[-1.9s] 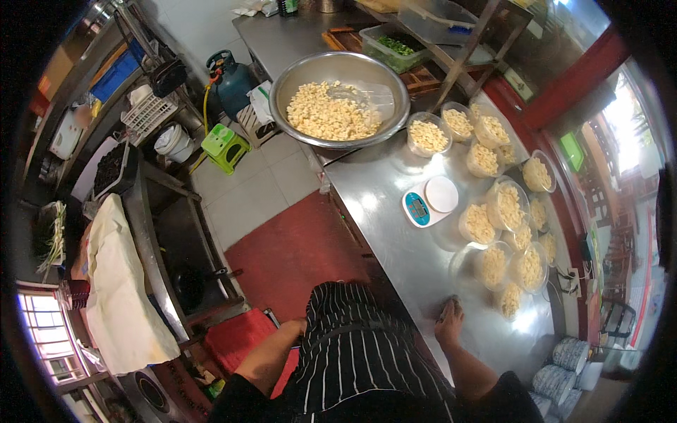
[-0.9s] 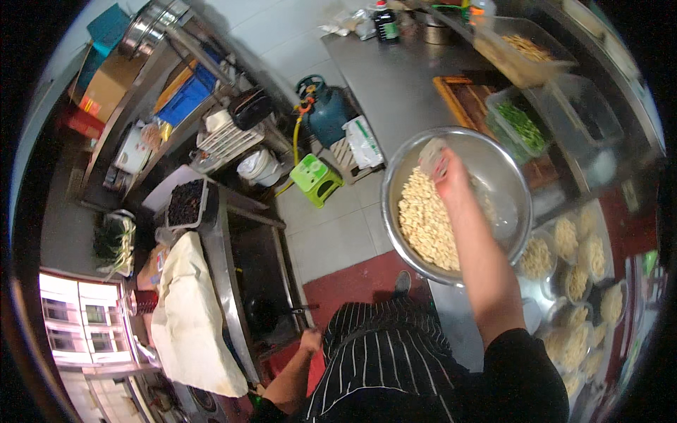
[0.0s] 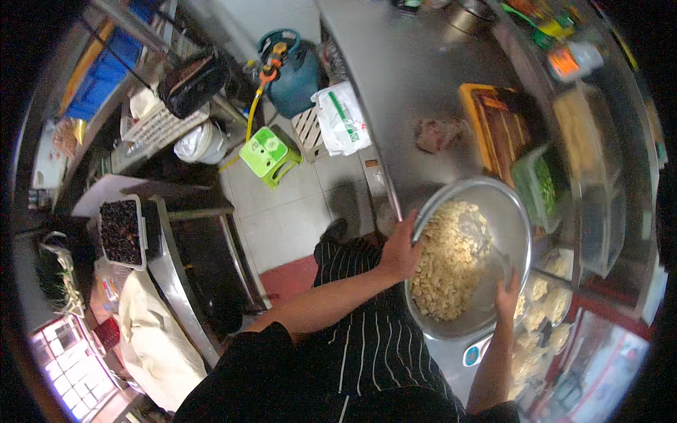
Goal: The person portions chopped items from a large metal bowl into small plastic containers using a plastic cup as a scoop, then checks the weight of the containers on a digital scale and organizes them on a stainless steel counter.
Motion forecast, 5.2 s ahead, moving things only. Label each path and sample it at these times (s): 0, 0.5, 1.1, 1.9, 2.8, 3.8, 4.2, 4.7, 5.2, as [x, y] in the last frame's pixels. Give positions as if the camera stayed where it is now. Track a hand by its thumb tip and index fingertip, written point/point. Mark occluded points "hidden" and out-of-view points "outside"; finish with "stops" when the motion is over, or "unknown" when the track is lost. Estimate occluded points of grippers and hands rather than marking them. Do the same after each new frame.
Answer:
large metal bowl: [469, 259] [482, 263] [471, 263] [456, 247] [447, 239] [457, 243] [476, 259] [473, 253] [471, 250]
clear plastic container: hidden hidden hidden [495, 266] [474, 249] [485, 284] [492, 346] [493, 342] [501, 354]
left hand: [417, 240]/[413, 212] [442, 234]/[452, 206] [433, 232]/[448, 210] [413, 226]/[410, 194] [430, 214]/[422, 197] [399, 201]/[415, 177] [423, 258]/[435, 249] [421, 262]/[425, 253] [417, 261]/[421, 251]
right hand: [499, 277]/[515, 268] [500, 287]/[516, 277] [486, 299]/[505, 291] [481, 284]/[511, 277] [451, 272]/[484, 266] [492, 318]/[490, 299] [485, 367]/[481, 356] [488, 364]/[481, 363] [427, 280]/[445, 265]

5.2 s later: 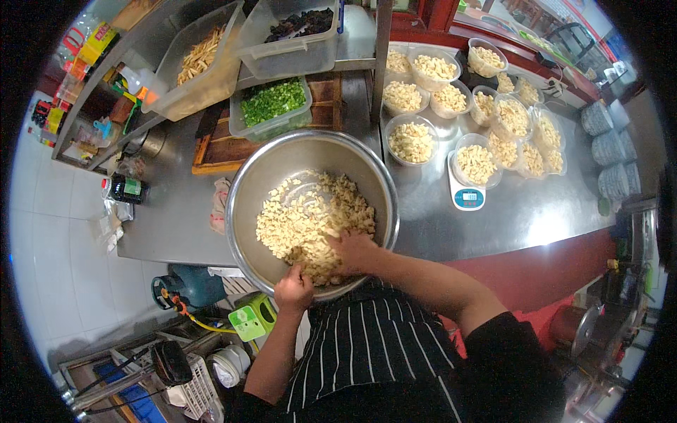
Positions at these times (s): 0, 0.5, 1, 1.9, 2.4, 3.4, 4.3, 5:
right hand: [334, 263]/[330, 236] [329, 231]/[329, 222] [376, 177]/[374, 173] [360, 224]/[354, 214] [333, 249]/[326, 239] [339, 245]/[335, 223] [329, 238]/[327, 228] [492, 159]/[492, 156]

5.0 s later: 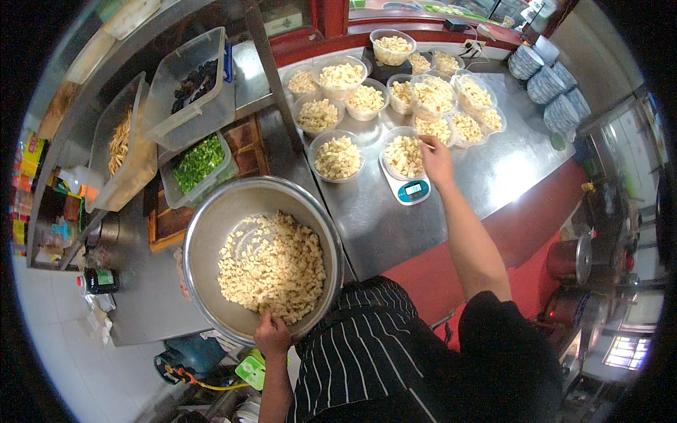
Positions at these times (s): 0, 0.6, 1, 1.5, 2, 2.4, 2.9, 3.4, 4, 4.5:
clear plastic container: [406, 154] [406, 154] [408, 155] [410, 155] [410, 155] [410, 155] [410, 155] [414, 160] [477, 170] [477, 170]
left hand: [274, 317]/[274, 309] [274, 316]/[273, 307] [270, 320]/[270, 312] [273, 316]/[272, 308] [274, 317]/[271, 310] [275, 315]/[273, 308] [274, 316]/[273, 310] [273, 316]/[271, 311] [269, 318]/[261, 309] [259, 329]/[255, 324]
right hand: [422, 146]/[422, 142] [432, 203]/[428, 210] [419, 166]/[415, 171] [318, 243]/[309, 229] [291, 291]/[287, 284] [364, 175]/[364, 172] [456, 156]/[454, 155] [431, 174]/[426, 174] [448, 191]/[436, 195] [335, 262]/[333, 259]

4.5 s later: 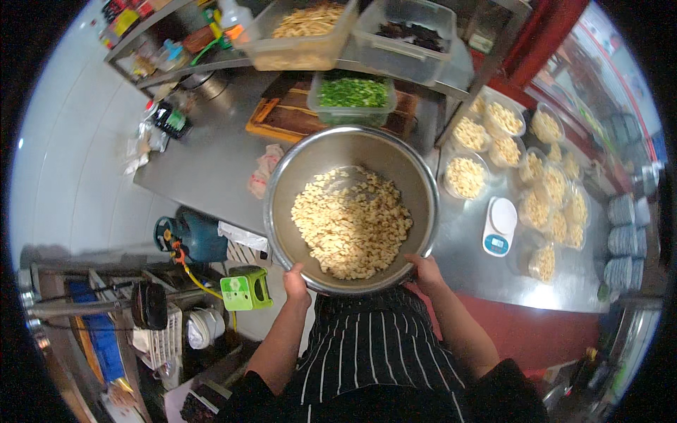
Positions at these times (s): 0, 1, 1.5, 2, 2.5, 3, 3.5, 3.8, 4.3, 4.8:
left hand: [302, 261]/[298, 254] [303, 266]/[304, 263] [262, 222]/[259, 211] [251, 166]/[259, 162] [266, 253]/[253, 238] [341, 315]/[338, 305] [403, 303]/[398, 299] [466, 300]/[461, 299] [511, 359]/[505, 356] [501, 379]/[497, 377]
right hand: [409, 253]/[406, 249] [414, 259]/[410, 258] [415, 254]/[416, 250] [398, 258]/[396, 259] [393, 260]/[394, 255] [423, 357]/[423, 357] [405, 376]/[403, 372] [421, 381]/[417, 377] [430, 393]/[424, 388] [440, 422]/[440, 415]

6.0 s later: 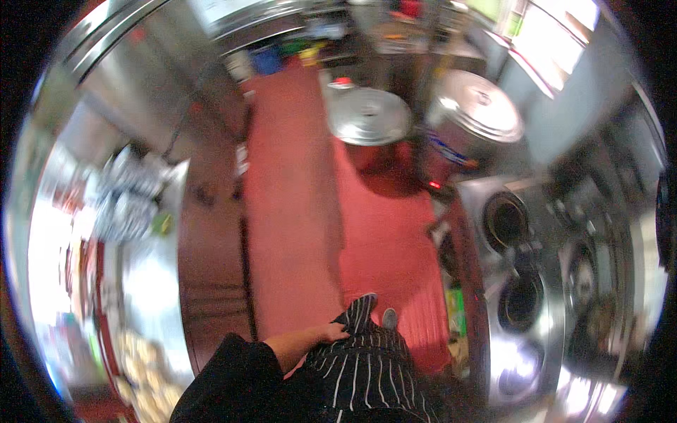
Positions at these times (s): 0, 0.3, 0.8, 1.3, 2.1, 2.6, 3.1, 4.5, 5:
clear plastic container: hidden hidden hidden hidden hidden hidden hidden [144, 329] [191, 395]
stack of clear plastic containers: [102, 176] [102, 176] [102, 176] [102, 176] [101, 178] [120, 165] [122, 163] [153, 325] [199, 388]
left hand: [351, 332]/[345, 324] [340, 344]/[334, 338] [320, 328]/[316, 320] [266, 325]/[271, 327] [239, 325]/[246, 329] [228, 322]/[235, 325] [252, 321]/[259, 323] [136, 346]/[139, 352] [185, 412]/[184, 412]
right hand: [423, 364]/[421, 363] [437, 331]/[434, 332] [382, 292]/[381, 291] [281, 221]/[288, 221] [103, 172]/[102, 167] [113, 152]/[119, 145] [116, 146]/[118, 142] [141, 318]/[145, 323] [186, 383]/[183, 382]

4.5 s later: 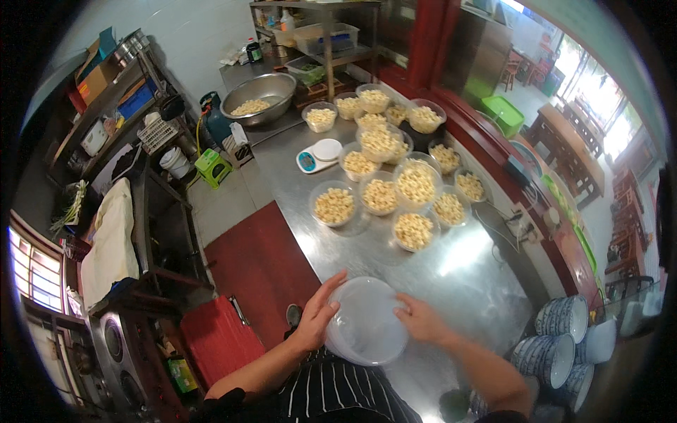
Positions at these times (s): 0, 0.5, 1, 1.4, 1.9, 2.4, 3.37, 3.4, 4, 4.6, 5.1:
large metal bowl: [259, 98] [259, 98] [259, 98] [259, 98] [259, 98] [259, 98] [259, 98] [259, 98] [259, 103] [264, 114] [263, 112]
clear plastic container: [366, 319] [255, 269] [211, 201] [212, 154] [263, 121] [258, 112] [264, 106] [266, 107] [269, 105] [303, 119] [331, 151]
stack of clear plastic containers: [366, 323] [254, 273] [209, 201] [208, 151] [210, 110] [251, 95] [252, 77] stops
left hand: [340, 302]/[349, 277] [238, 243]/[252, 230] [191, 180]/[204, 179] [188, 164]/[197, 168] [199, 114]/[204, 114] [239, 97]/[239, 98] [258, 121]/[257, 122] [259, 121]/[259, 121] [235, 97]/[239, 87] [232, 101]/[235, 94] [231, 105]/[235, 96]
right hand: [397, 311]/[397, 297] [281, 271]/[292, 262] [232, 201]/[237, 200] [226, 141]/[228, 139] [254, 125]/[261, 126] [250, 111]/[264, 115] [259, 112]/[275, 103] [258, 113]/[275, 105] [269, 106]/[273, 112] [295, 125]/[299, 131] [318, 156]/[323, 168]

